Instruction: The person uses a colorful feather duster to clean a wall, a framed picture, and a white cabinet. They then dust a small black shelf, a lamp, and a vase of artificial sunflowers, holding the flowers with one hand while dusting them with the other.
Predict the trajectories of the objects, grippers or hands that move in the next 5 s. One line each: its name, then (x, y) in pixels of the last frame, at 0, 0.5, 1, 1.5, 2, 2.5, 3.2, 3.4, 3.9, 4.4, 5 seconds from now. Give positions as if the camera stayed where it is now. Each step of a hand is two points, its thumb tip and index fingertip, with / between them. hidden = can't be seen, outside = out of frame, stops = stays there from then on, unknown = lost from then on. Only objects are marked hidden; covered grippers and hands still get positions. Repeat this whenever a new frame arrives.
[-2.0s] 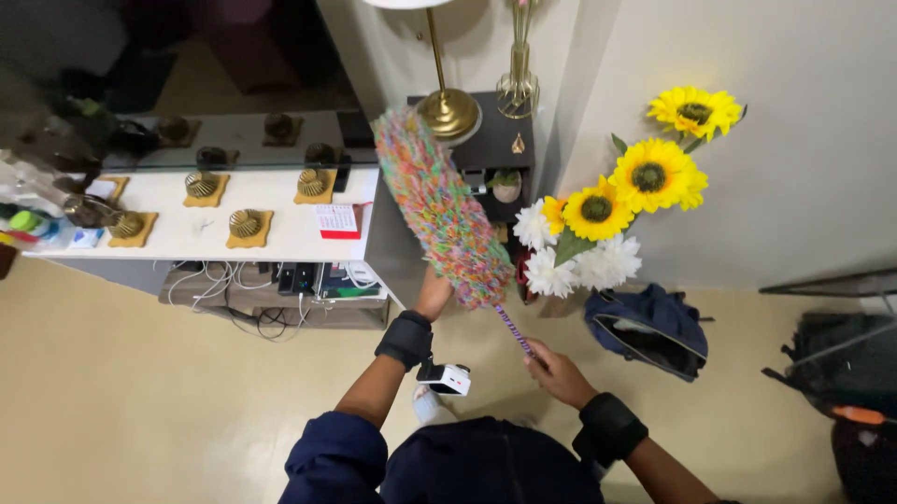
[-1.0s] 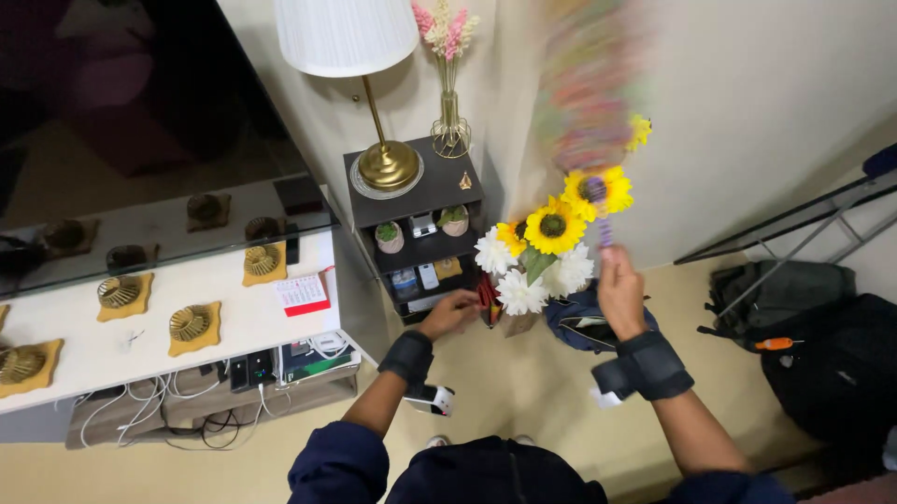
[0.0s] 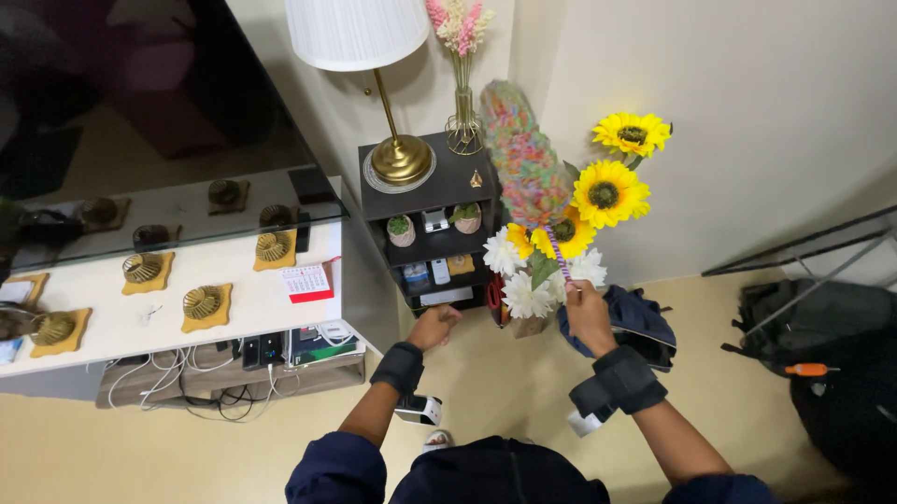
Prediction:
multicolored fluffy duster: (527, 161) (521, 168) (533, 94) (611, 9) (629, 95) (614, 103) (569, 117) (598, 115) (600, 67) (529, 14) (501, 12)
cream artificial flower sprig: hidden hidden hidden hidden (552, 37) (527, 30) (481, 51) (431, 81) (424, 33) (407, 0) (416, 18)
left hand: (458, 316)/(460, 318) (451, 319)/(454, 319) (442, 318)/(447, 315) (458, 319)/(461, 321) (492, 318)/(495, 318) (512, 195)/(464, 167) (475, 137)/(492, 147) (436, 159)/(452, 164) (439, 98)/(441, 91) (421, 34)/(419, 31) (424, 50)/(424, 53)
right hand: (569, 283)/(569, 284) (554, 238)/(553, 226) (568, 152)/(581, 128) (609, 179)/(633, 152) (612, 225)/(622, 202) (609, 243)/(614, 222) (584, 262)/(589, 244) (574, 255)/(576, 255) (555, 201)/(555, 213) (522, 149)/(523, 147) (516, 147)/(520, 145)

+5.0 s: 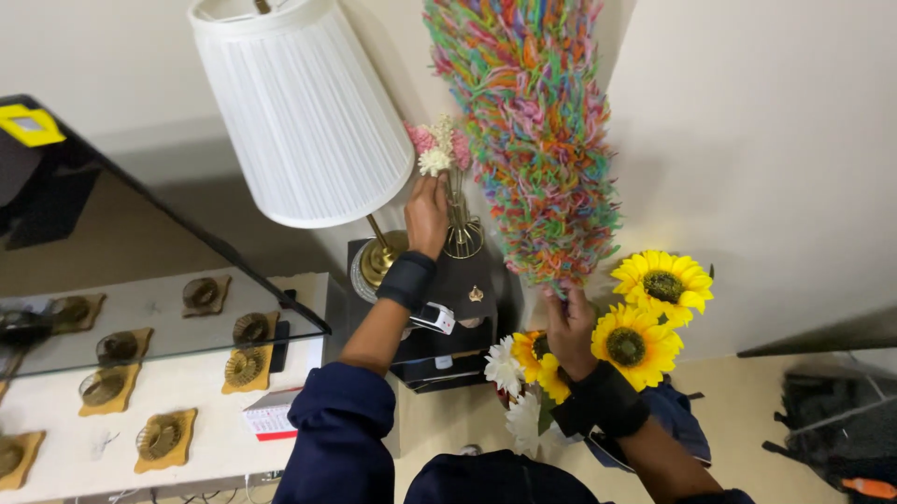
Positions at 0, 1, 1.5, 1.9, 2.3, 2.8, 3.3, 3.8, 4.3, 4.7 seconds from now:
multicolored fluffy duster: (533, 140) (545, 162) (518, 169) (352, 357) (477, 330) (766, 293) (860, 308) (832, 338) (785, 346) (853, 319)
bunch of artificial sunflowers: (631, 329) (631, 329) (631, 329) (631, 329) (631, 329) (631, 329) (631, 329) (630, 307) (604, 339) (610, 354)
left hand: (443, 180)/(443, 179) (453, 173)/(446, 169) (436, 221)/(436, 214) (450, 287)/(450, 273) (505, 355)/(506, 328) (566, 351)/(557, 338) (581, 322)/(568, 304) (619, 291)/(598, 266) (593, 332)/(587, 325) (617, 352)/(609, 337)
right hand: (549, 291)/(554, 286) (558, 321)/(562, 321) (561, 337)/(559, 339) (545, 394)/(547, 383) (621, 419)/(621, 411) (769, 459)/(783, 442) (834, 462)/(842, 445) outside outside outside

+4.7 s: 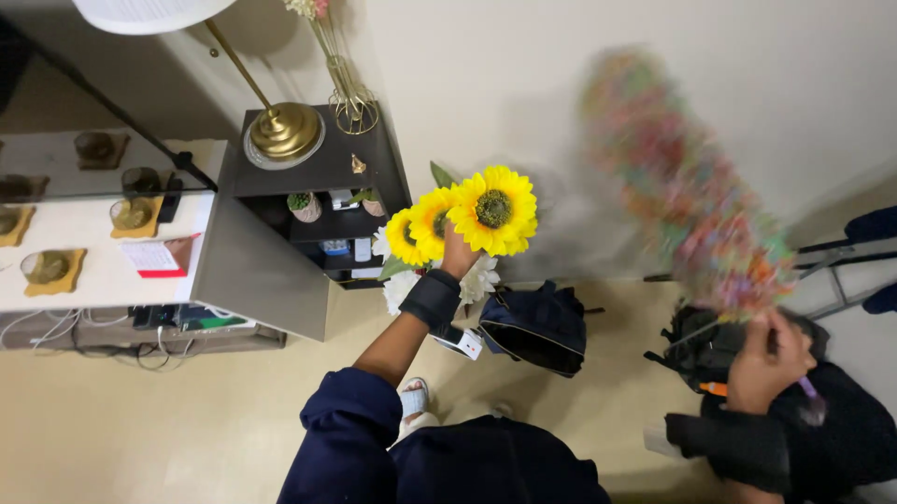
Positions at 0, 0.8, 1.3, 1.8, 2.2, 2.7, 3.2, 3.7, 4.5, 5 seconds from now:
multicolored fluffy duster: (687, 189) (677, 205) (620, 217) (592, 192) (616, 198) (682, 218) (695, 231) (670, 191) (583, 193) (486, 249)
bunch of artificial sunflowers: (468, 218) (472, 214) (468, 216) (472, 212) (477, 208) (460, 186) (467, 211) (463, 198) (446, 218) (415, 199)
left hand: (491, 229)/(484, 215) (493, 221)/(487, 205) (476, 227)/(473, 220) (477, 224)/(471, 223) (486, 217)/(480, 213) (461, 190)/(459, 194) (462, 209)/(457, 207) (463, 197)/(457, 198) (459, 233)/(457, 226) (435, 232)/(431, 207)
right hand: (749, 321)/(753, 315) (732, 316)/(739, 314) (682, 308)/(691, 307) (669, 290)/(673, 291) (682, 303)/(687, 303) (741, 341)/(743, 339) (758, 350)/(761, 348) (749, 329)/(755, 326) (636, 320)/(641, 313) (585, 322)/(584, 316)

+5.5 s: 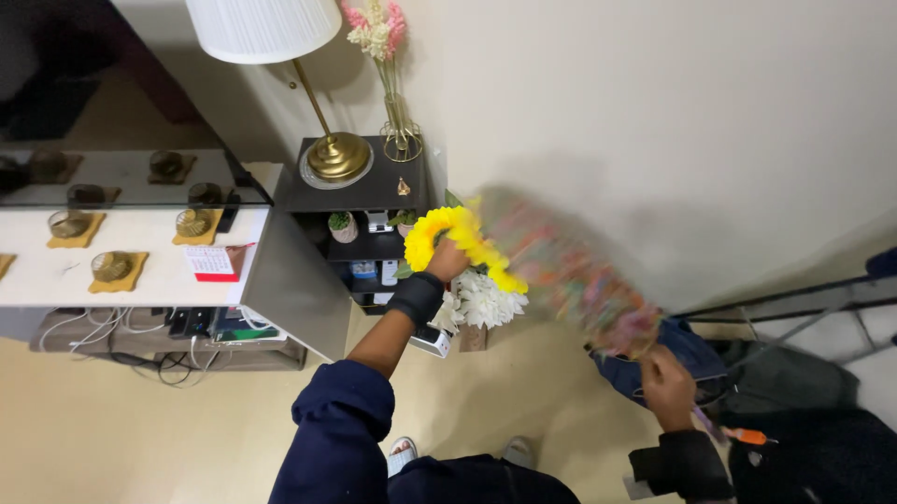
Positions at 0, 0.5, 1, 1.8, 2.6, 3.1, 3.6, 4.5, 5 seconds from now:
multicolored fluffy duster: (568, 276) (615, 246) (598, 233) (556, 240) (504, 227) (571, 172) (462, 235) (612, 253) (590, 281)
bunch of artificial sunflowers: (460, 242) (464, 224) (465, 244) (465, 245) (456, 247) (452, 249) (443, 275) (491, 214) (487, 197)
left hand: (480, 250)/(483, 231) (473, 231)/(475, 227) (473, 254)/(467, 235) (473, 248)/(471, 234) (470, 250)/(469, 245) (452, 257)/(453, 242) (450, 283)/(460, 274) (479, 253)/(474, 255) (502, 173)/(495, 171)
right hand: (645, 358)/(647, 358) (672, 342)/(673, 337) (660, 319)/(667, 311) (646, 311)/(648, 303) (590, 290)/(599, 285) (651, 277)/(656, 276) (566, 301)/(573, 288) (654, 335)/(666, 327) (656, 355)/(660, 351)

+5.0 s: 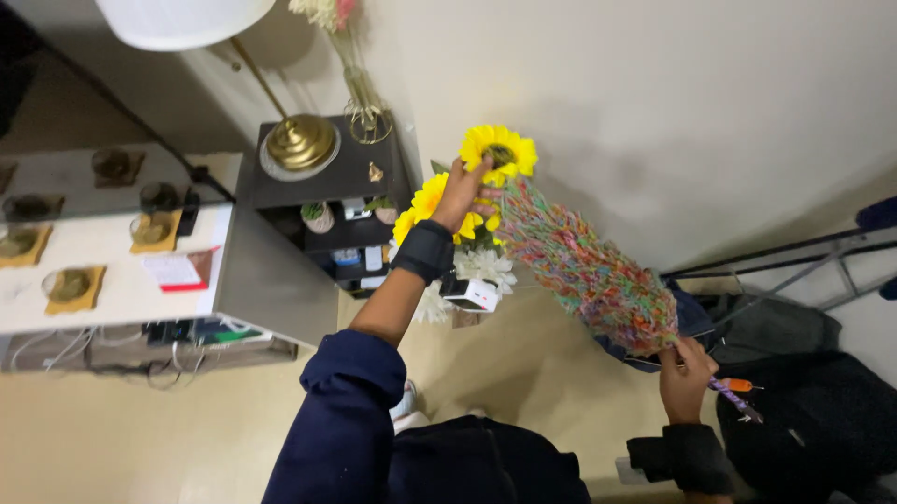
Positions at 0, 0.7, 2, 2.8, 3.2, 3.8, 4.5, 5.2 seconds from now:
multicolored fluffy duster: (589, 269) (636, 238) (619, 193) (550, 255) (533, 254) (598, 201) (551, 267) (550, 246)
bunch of artificial sunflowers: (469, 185) (485, 212) (462, 221) (438, 232) (423, 237) (468, 203) (462, 205) (442, 201)
left hand: (484, 159)/(475, 156) (488, 227)/(491, 206) (462, 231)/(457, 207) (451, 239)/(448, 210) (445, 243)/(445, 224) (387, 220)/(388, 213) (420, 222)/(427, 221) (427, 240)/(429, 230)
right hand: (664, 345)/(668, 341) (685, 339)/(683, 337) (677, 285)/(680, 282) (657, 313)/(662, 313) (639, 317)/(643, 314) (628, 311)/(635, 304) (617, 376)/(617, 357) (609, 362)/(599, 341)

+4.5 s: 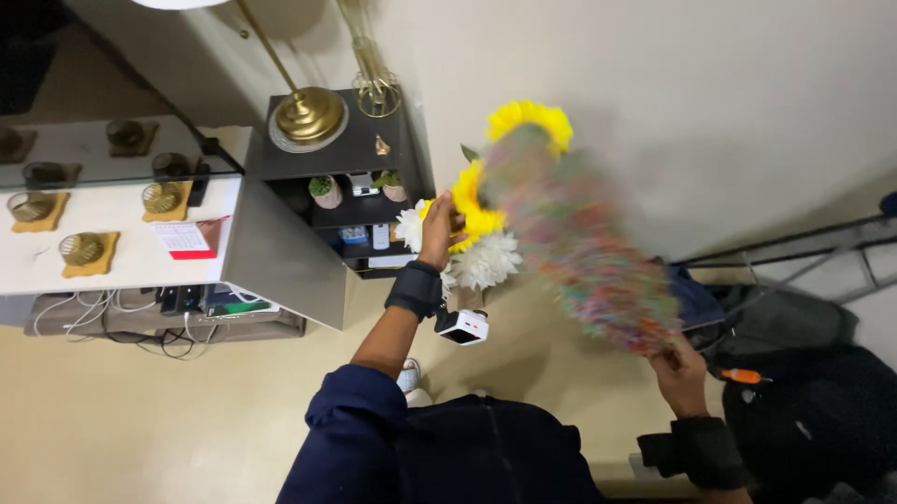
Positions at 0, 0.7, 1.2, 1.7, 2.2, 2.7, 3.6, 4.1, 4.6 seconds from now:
multicolored fluffy duster: (582, 245) (583, 223) (513, 258) (535, 238) (429, 212) (479, 230) (441, 213) (598, 126) (455, 137)
bunch of artificial sunflowers: (493, 182) (472, 179) (483, 166) (488, 169) (508, 170) (463, 173) (449, 162) (476, 167) (462, 184)
left hand: (452, 198)/(457, 198) (456, 217)/(458, 207) (452, 224)/(457, 212) (459, 212)/(463, 207) (450, 219)/(452, 212) (421, 225)/(422, 214) (405, 208)/(401, 195) (431, 178)/(397, 158) (449, 136)/(447, 134)
right hand: (647, 352)/(647, 335) (641, 338)/(631, 317) (607, 352)/(599, 334) (610, 331)/(598, 310) (530, 302)/(526, 280) (626, 320)/(624, 305) (575, 277)/(562, 257) (687, 296)/(689, 273) (592, 249)/(584, 227)

